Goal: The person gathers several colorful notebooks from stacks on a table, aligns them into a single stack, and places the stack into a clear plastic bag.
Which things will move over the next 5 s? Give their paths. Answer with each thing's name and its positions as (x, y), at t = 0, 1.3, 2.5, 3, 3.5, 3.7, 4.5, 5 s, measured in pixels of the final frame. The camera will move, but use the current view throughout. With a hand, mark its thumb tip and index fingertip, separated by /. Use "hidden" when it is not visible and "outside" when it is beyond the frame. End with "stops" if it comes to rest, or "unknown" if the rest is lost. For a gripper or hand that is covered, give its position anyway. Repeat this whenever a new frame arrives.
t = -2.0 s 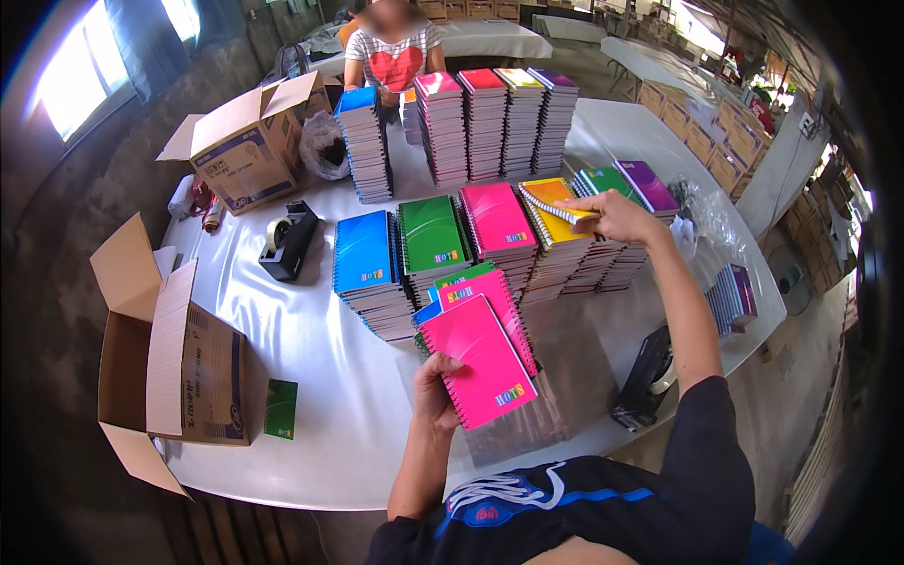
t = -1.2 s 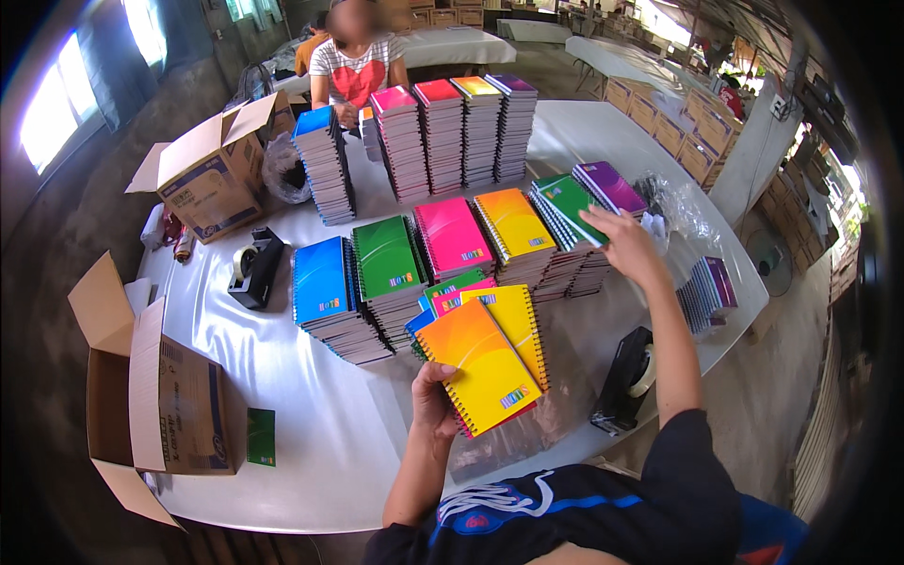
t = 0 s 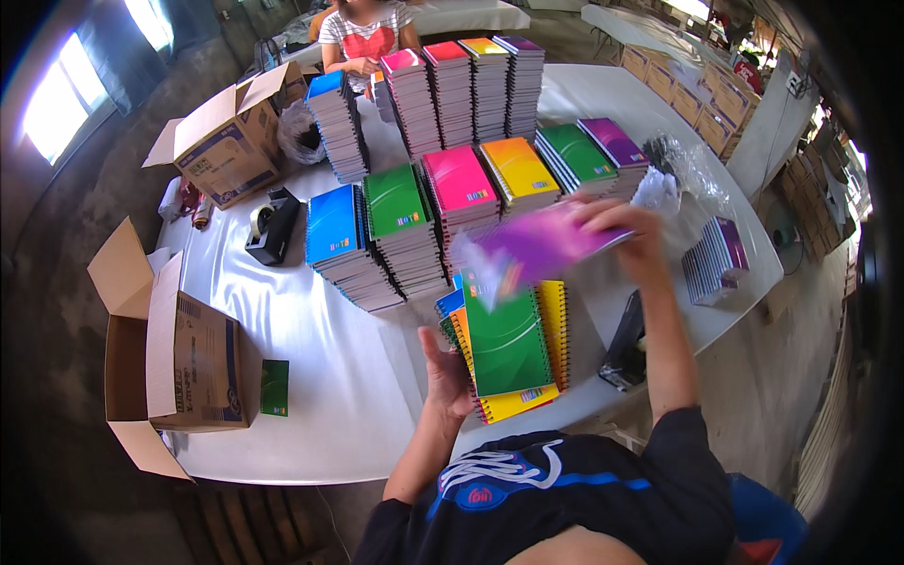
stack of colorful spiral notebooks: (506, 346) (493, 381) (510, 338) (507, 341) (488, 336) stops
clear plastic bag: (501, 370) (501, 370) (501, 370) (486, 362) (494, 353) (504, 350) stops
left hand: (413, 331)/(488, 313) (511, 411)/(466, 358) (462, 372)/(432, 357) (451, 374)/(444, 349) (467, 380)/(444, 328) (496, 372)/(471, 309) (493, 366)/(485, 331) (494, 367)/(490, 332)
right hand: (591, 238)/(581, 223) (497, 413)/(502, 339) (516, 348)/(512, 336) (513, 349)/(508, 333) (493, 345)/(488, 331) (495, 346)/(490, 322) (502, 331)/(519, 307) (540, 342)/(563, 329)

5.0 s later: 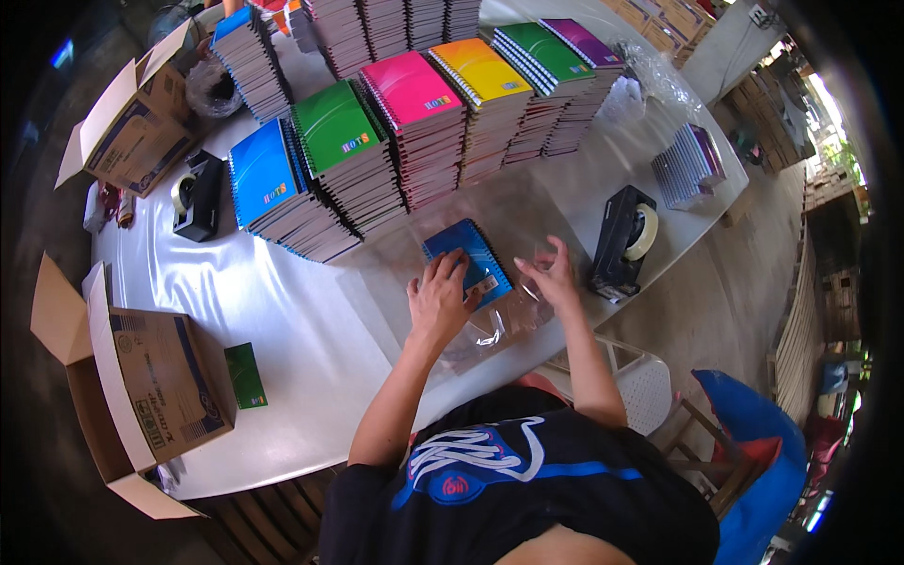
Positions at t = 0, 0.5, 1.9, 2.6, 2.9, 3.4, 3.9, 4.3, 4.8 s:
stack of colorful spiral notebooks: (468, 264) (464, 258) (468, 264) (472, 267) (471, 265) (468, 266) (471, 266) (460, 277) (462, 294)
clear plastic bag: (487, 280) (472, 273) (477, 277) (478, 279) (477, 277) (475, 278) (478, 278) (458, 271) (461, 294)
left hand: (475, 297)/(463, 258) (478, 289)/(488, 244) (507, 296)/(465, 246) (480, 296)/(460, 245) (478, 292)/(458, 242) (477, 293)/(457, 242) (480, 293)/(455, 243) (501, 331)/(390, 277) (502, 330)/(407, 286)
right hand: (518, 261)/(538, 243) (491, 311)/(483, 290) (490, 276)/(454, 242) (633, 271)/(633, 279) (640, 281)/(632, 276) (567, 279)/(563, 251) (474, 261)/(477, 186) (483, 297)/(497, 225) (464, 315)/(468, 240)

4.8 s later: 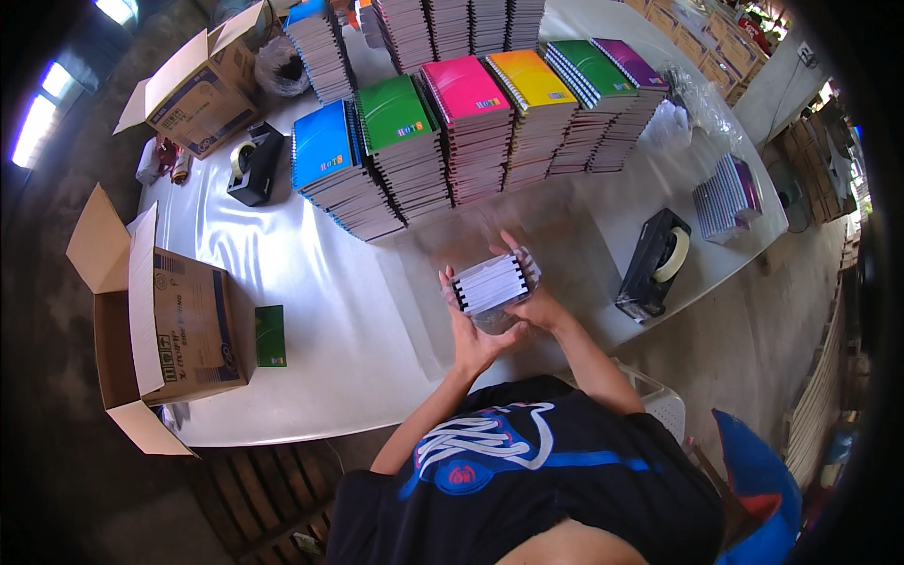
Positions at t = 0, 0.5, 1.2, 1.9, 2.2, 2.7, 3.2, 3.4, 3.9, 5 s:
left hand: (524, 325)/(440, 270) (469, 328)/(464, 292) (471, 334)/(497, 295) (459, 254)/(459, 226) (485, 334)/(497, 277) (470, 349)/(501, 294) (461, 337)/(501, 292) (463, 339)/(501, 297) (464, 337)/(506, 298) (493, 292)/(477, 270)
right hand: (490, 306)/(503, 236) (513, 322)/(534, 269) (516, 305)/(499, 283) (511, 297)/(496, 285) (539, 297)/(536, 272) (667, 292)/(662, 288) (652, 318)/(650, 313) (675, 326)/(676, 324) (481, 280)/(495, 276) (506, 292)/(502, 279)

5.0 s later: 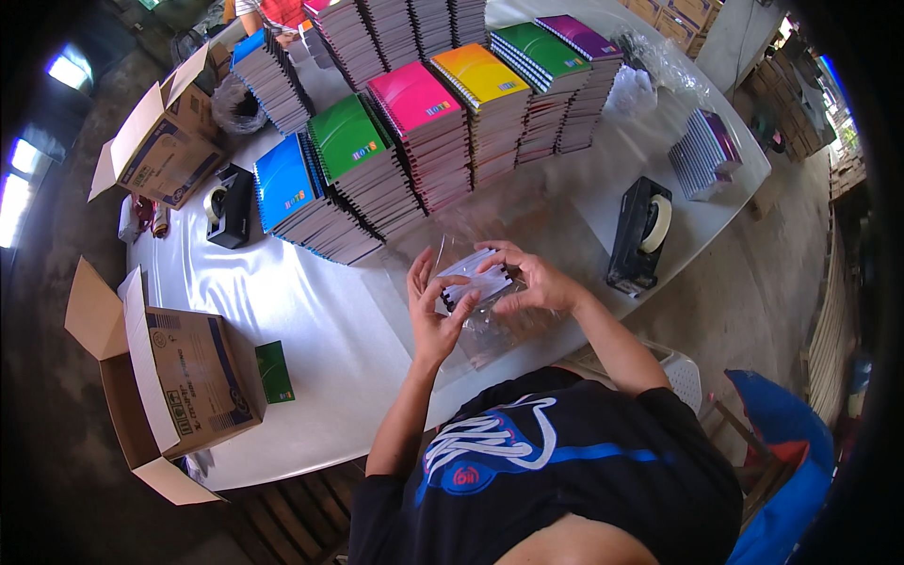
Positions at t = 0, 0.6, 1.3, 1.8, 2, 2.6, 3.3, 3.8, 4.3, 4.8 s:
stack of colorful spiral notebooks: (475, 281) (470, 279) (469, 291) (482, 283) (482, 282) (480, 281) (494, 286) (495, 300) (477, 297) (484, 301)
clear plastic bag: (476, 284) (473, 284) (469, 291) (481, 284) (483, 283) (481, 284) (493, 288) (495, 305) (479, 299) (484, 304)
left hand: (481, 298)/(461, 279) (465, 275)/(444, 268) (478, 301)/(453, 256) (475, 315)/(489, 304) (477, 316)/(489, 299) (475, 311)/(483, 298) (488, 321)/(489, 278) (469, 338)/(446, 283) (496, 347)/(483, 322) (470, 362)/(420, 322)
right hand: (493, 297)/(486, 284) (479, 279)/(472, 245) (482, 277)/(477, 267) (658, 264)/(664, 263) (654, 256)/(645, 262) (633, 302)/(632, 298) (490, 317)/(495, 323) (501, 334)/(496, 259) (509, 309)/(510, 294) (521, 337)/(517, 283)

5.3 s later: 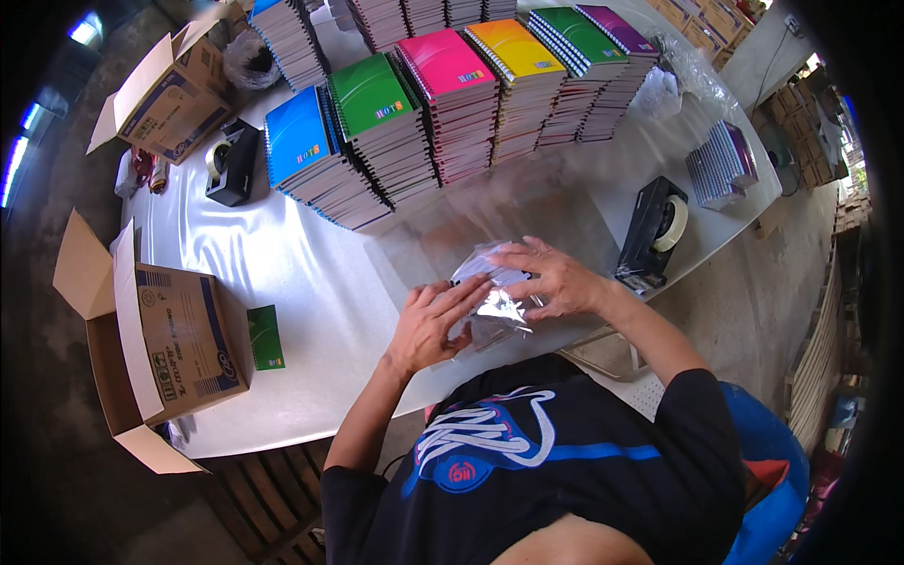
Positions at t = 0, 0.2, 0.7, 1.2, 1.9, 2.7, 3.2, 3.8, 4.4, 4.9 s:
left hand: (465, 333)/(487, 284) (462, 334)/(494, 280) (455, 330)/(493, 281) (453, 323)/(509, 283) (448, 332)/(511, 286) (507, 287)/(492, 262) (487, 281)/(479, 262) (477, 271)/(471, 266) (481, 311)/(496, 287) (488, 316)/(510, 296)
right hand: (530, 317)/(500, 297) (532, 315)/(502, 293) (536, 192)/(531, 183) (666, 262)/(654, 264) (504, 265)/(492, 188) (499, 317)/(506, 225) (492, 276)/(493, 228) (491, 269)/(487, 256) (535, 305)/(517, 302) (665, 254)/(654, 258)

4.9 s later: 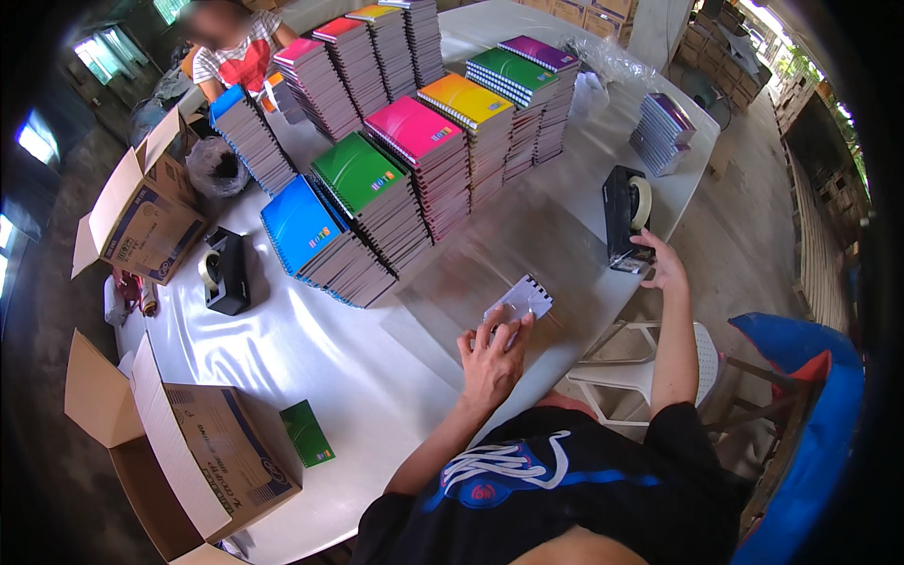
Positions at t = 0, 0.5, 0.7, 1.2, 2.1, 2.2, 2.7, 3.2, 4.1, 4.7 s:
stack of colorful spiral notebooks: (517, 307) (514, 306) (510, 306) (516, 308) (685, 150) (694, 114) (671, 112) stops
clear plastic bag: (517, 307) (514, 306) (510, 306) (516, 308) (685, 150) (694, 114) (671, 112) stops
blue spiral notebooks: (302, 225) (302, 225) (302, 225) (302, 225) (302, 225) (302, 225) (302, 225) (302, 225) (314, 284) (390, 315)
left hand: (516, 343)/(531, 316) (513, 341)/(528, 315) (511, 341)/(515, 312) (513, 343)/(513, 307) (542, 311)/(509, 271) (518, 328)/(479, 302) (518, 344)/(472, 331) (466, 345)/(424, 331) (271, 331)/(308, 271) (356, 324)/(366, 300)
right hand: (642, 230)/(634, 239) (651, 287)/(652, 287) (625, 284)/(620, 278) (523, 322)/(524, 343) (709, 158)/(691, 131) (716, 121)/(700, 106) (685, 103)/(684, 91) (384, 255)/(320, 197) (360, 317)/(303, 277) (389, 190)/(348, 174)

